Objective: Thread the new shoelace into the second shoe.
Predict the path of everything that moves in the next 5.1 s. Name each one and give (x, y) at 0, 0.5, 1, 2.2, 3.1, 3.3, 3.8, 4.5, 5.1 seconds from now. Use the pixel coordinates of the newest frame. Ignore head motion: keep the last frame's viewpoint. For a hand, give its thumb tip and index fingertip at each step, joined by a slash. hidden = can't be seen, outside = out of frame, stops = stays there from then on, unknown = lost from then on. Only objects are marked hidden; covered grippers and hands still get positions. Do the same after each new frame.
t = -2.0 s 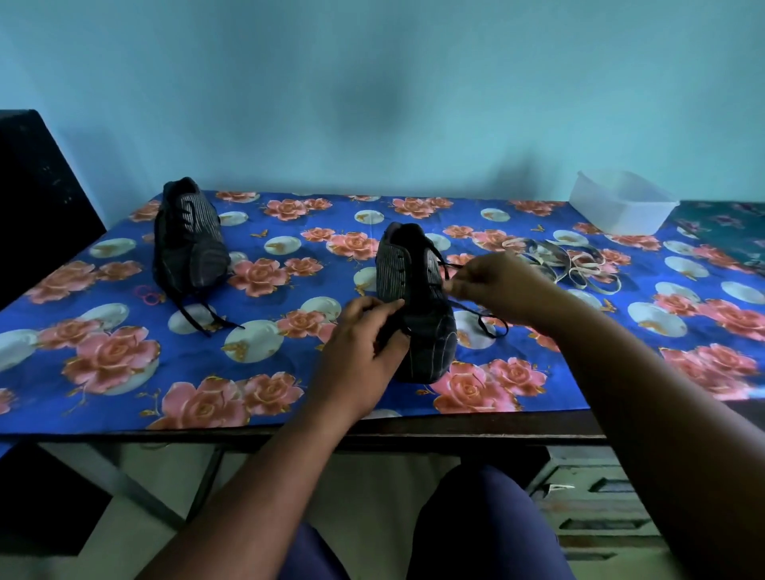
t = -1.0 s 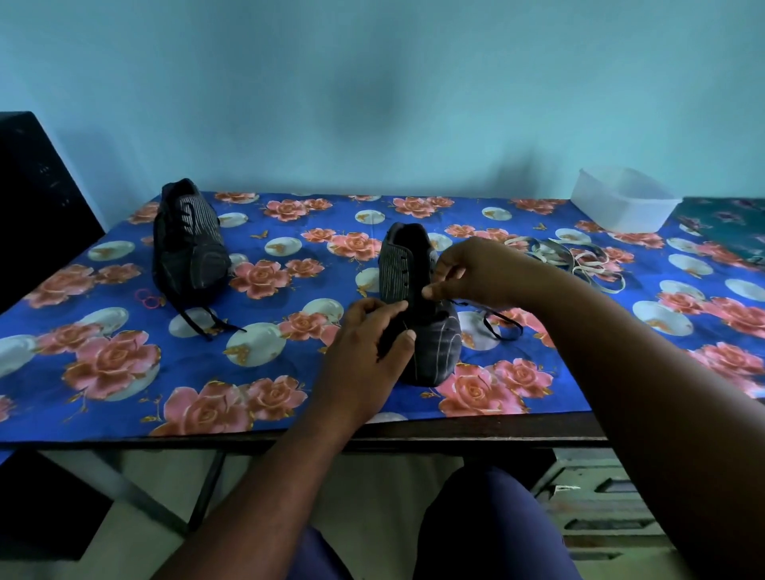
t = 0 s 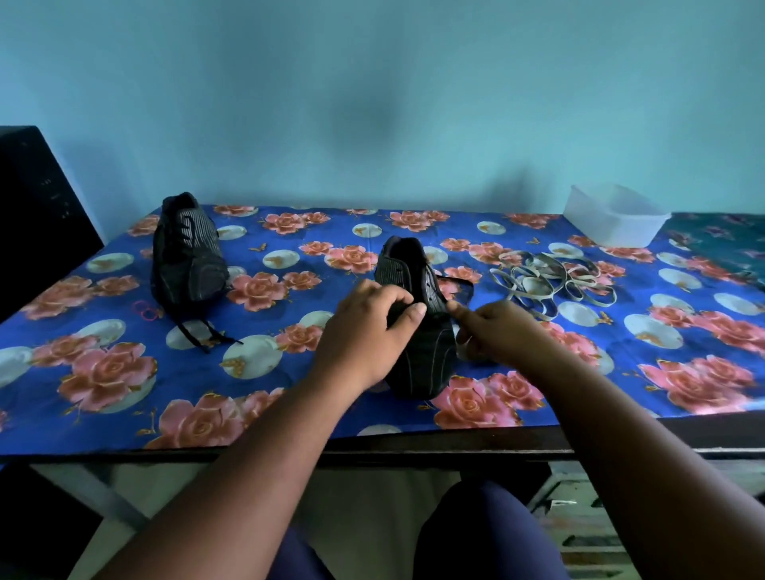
black shoelace: (458, 287) (455, 281) (459, 260) (467, 288) (403, 316) (299, 342) (421, 319) (439, 304) (446, 319)
left hand: (418, 307)/(409, 299) (423, 279)/(412, 264) (436, 150)/(449, 170) (385, 72)/(378, 89) (369, 304)/(364, 288) (413, 328)/(402, 293) (410, 330)/(398, 300) (409, 334)/(396, 302) (366, 268)/(341, 310)
right hand: (450, 304)/(464, 344) (446, 305)/(449, 319) (487, 147)/(476, 180) (504, 28)/(487, 67) (411, 325)/(413, 315) (420, 318)/(423, 322) (449, 311)/(437, 306) (480, 247)/(477, 260) (525, 215)/(526, 217)

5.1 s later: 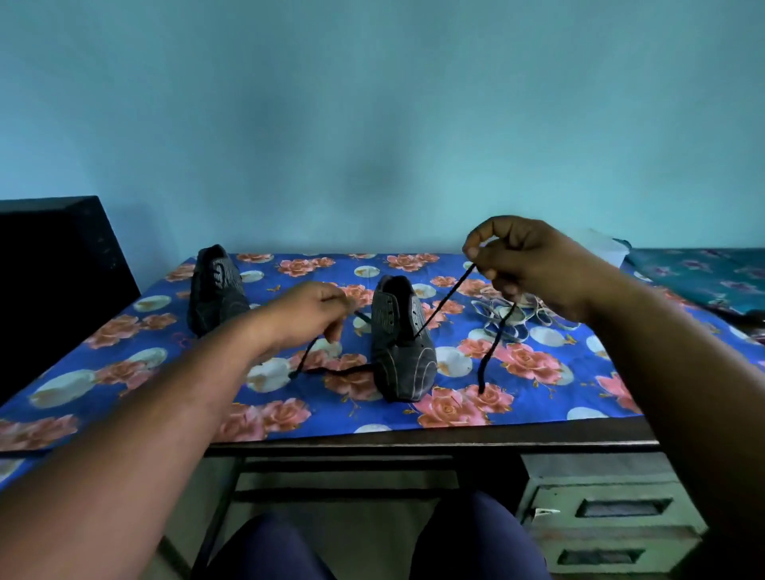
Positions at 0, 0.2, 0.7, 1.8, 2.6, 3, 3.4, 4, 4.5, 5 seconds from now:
black shoelace: (418, 332) (422, 323) (435, 216) (457, 307) (397, 340) (397, 341) (410, 345) (418, 330) (409, 337) (419, 332)
left hand: (359, 297)/(341, 329) (354, 230)/(350, 257) outside (388, 96)/(394, 119) (374, 334)/(368, 337) (391, 343)/(381, 328) (389, 343)/(377, 331) (392, 345)/(378, 334) (360, 334)/(352, 346) (356, 270)/(337, 294)
right hand: (469, 255)/(469, 257) (471, 185)/(467, 185) outside (489, 67)/(484, 76) (403, 336)/(406, 334) (409, 338)/(411, 342) (431, 352)/(433, 352) (432, 310)/(433, 317) (456, 327)/(464, 337) (478, 268)/(471, 267)

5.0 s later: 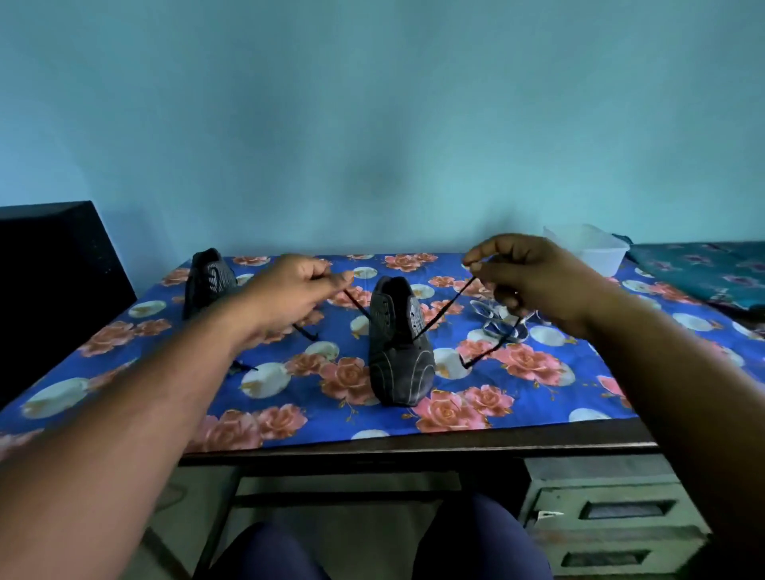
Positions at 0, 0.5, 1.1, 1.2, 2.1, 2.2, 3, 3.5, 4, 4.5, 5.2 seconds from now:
black shoelace: (415, 335) (436, 239) (451, 169) (453, 163) (436, 147) (427, 142) (448, 148) (422, 410) (422, 403) (404, 368) (400, 368)
black shoe with striped sides: (400, 343) (400, 343) (400, 343) (400, 343) (400, 343) (400, 343) (400, 343) (400, 343) (397, 344) (385, 313) (383, 311)
left hand: (349, 273)/(331, 298) (393, 33)/(414, 48) outside outside outside outside outside (367, 231)/(370, 245) (380, 318)/(376, 336) (364, 295)/(361, 302) (382, 300)/(365, 283)
right hand: (475, 269)/(468, 267) outside outside outside outside outside outside (465, 186)/(463, 199) (415, 308)/(412, 318) (398, 282)/(396, 288) (391, 306)/(393, 308)

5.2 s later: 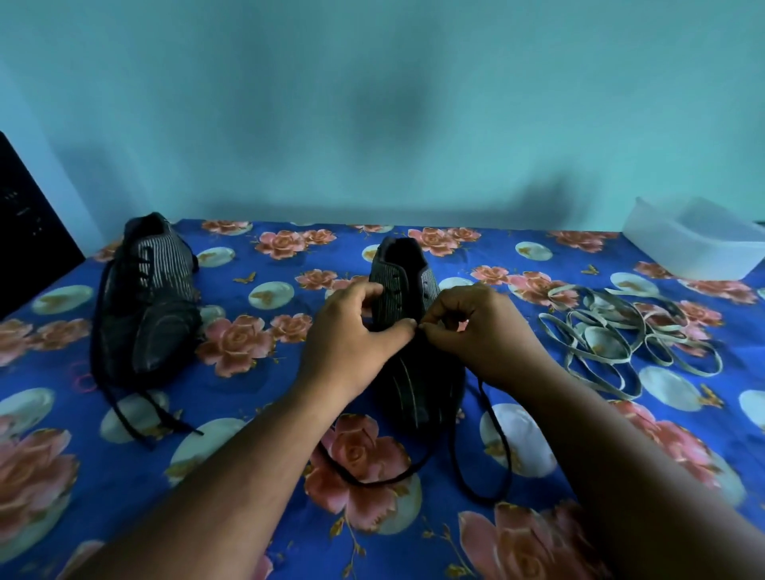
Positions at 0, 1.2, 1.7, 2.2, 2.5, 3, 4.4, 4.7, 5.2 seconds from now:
black shoelace: (438, 437) (443, 446) (425, 453) (432, 454) (431, 453) (413, 470) (322, 368) (358, 474) (339, 463)
left hand: (411, 317)/(384, 284) (380, 312)/(386, 320) (323, 282)/(324, 275) (394, 328)/(392, 320) (386, 326)/(385, 325) (378, 310)/(381, 301) (330, 305)/(324, 311) (386, 307)/(383, 306) (399, 326)/(401, 324)
right hand: (426, 328)/(430, 333) (446, 308)/(458, 295) (446, 312)/(459, 299) (446, 312)/(458, 298) (445, 312)/(457, 299) (445, 314)/(457, 299) (445, 314)/(456, 296) (432, 325)/(425, 321) (422, 335)/(419, 329)

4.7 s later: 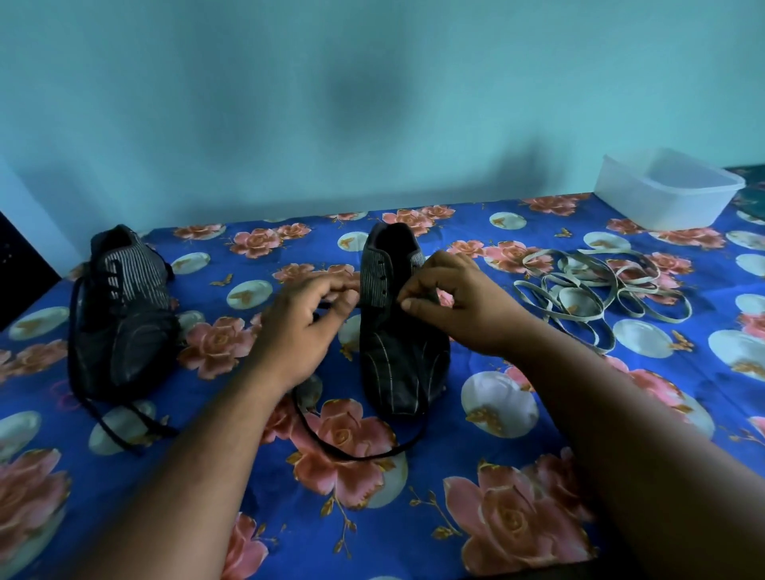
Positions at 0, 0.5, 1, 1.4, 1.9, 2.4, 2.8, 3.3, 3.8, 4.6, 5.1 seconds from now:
black shoelace: (347, 454) (328, 447) (329, 444) (327, 445) (324, 440) (298, 384) (295, 381) (310, 392) (325, 337) (337, 342) (301, 354)
left hand: (357, 291)/(357, 291) (373, 308)/(375, 306) (377, 309)/(377, 308) (374, 310)/(373, 305) (362, 302)/(363, 311) (338, 288)/(332, 297) (314, 349)/(285, 354) (358, 328)/(359, 322) (338, 294)/(345, 289) (347, 237)/(346, 240) (239, 208)/(243, 212)
right hand: (404, 304)/(398, 301) (397, 314)/(394, 309) (391, 312)/(391, 306) (389, 310)/(389, 300) (390, 307)/(391, 305) (402, 293)/(400, 292) (412, 283)/(411, 286) (366, 321)/(353, 279) (422, 266)/(425, 279) (401, 323)/(436, 320) (375, 349)/(401, 350)

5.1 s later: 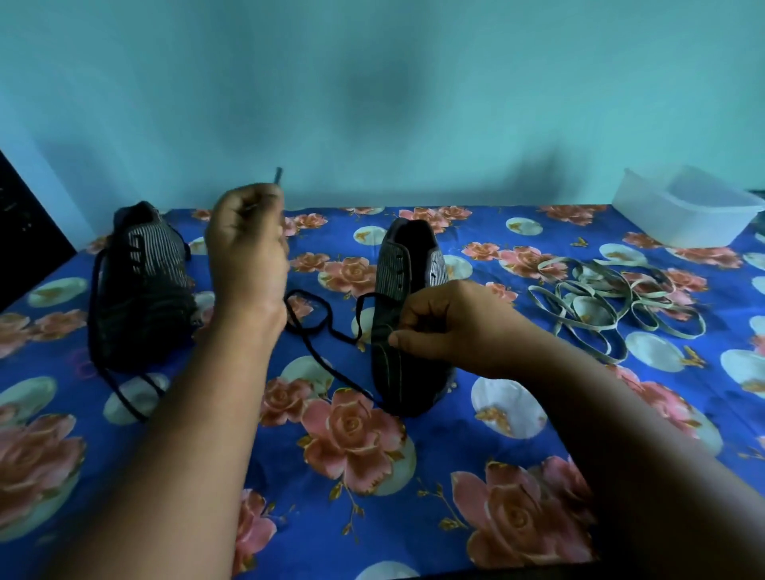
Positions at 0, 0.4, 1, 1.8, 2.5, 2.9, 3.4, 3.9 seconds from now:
black shoelace: (317, 341) (312, 357) (316, 353) (309, 316) (308, 316) (311, 318) (437, 309) (423, 317)
left hand: (268, 193)/(271, 196) (343, 232)/(349, 235) (352, 224)/(360, 234) (427, 295)/(418, 297) (427, 307)/(417, 308) (433, 308)/(426, 307) (387, 292)/(380, 282) (383, 294)/(372, 308)
right hand: (392, 341)/(418, 344) (425, 390)/(407, 364) (388, 313)/(389, 304) (452, 288)/(422, 279) (449, 294)/(435, 275) (453, 318)/(450, 304) (496, 267)/(492, 268) (451, 310)/(455, 302)

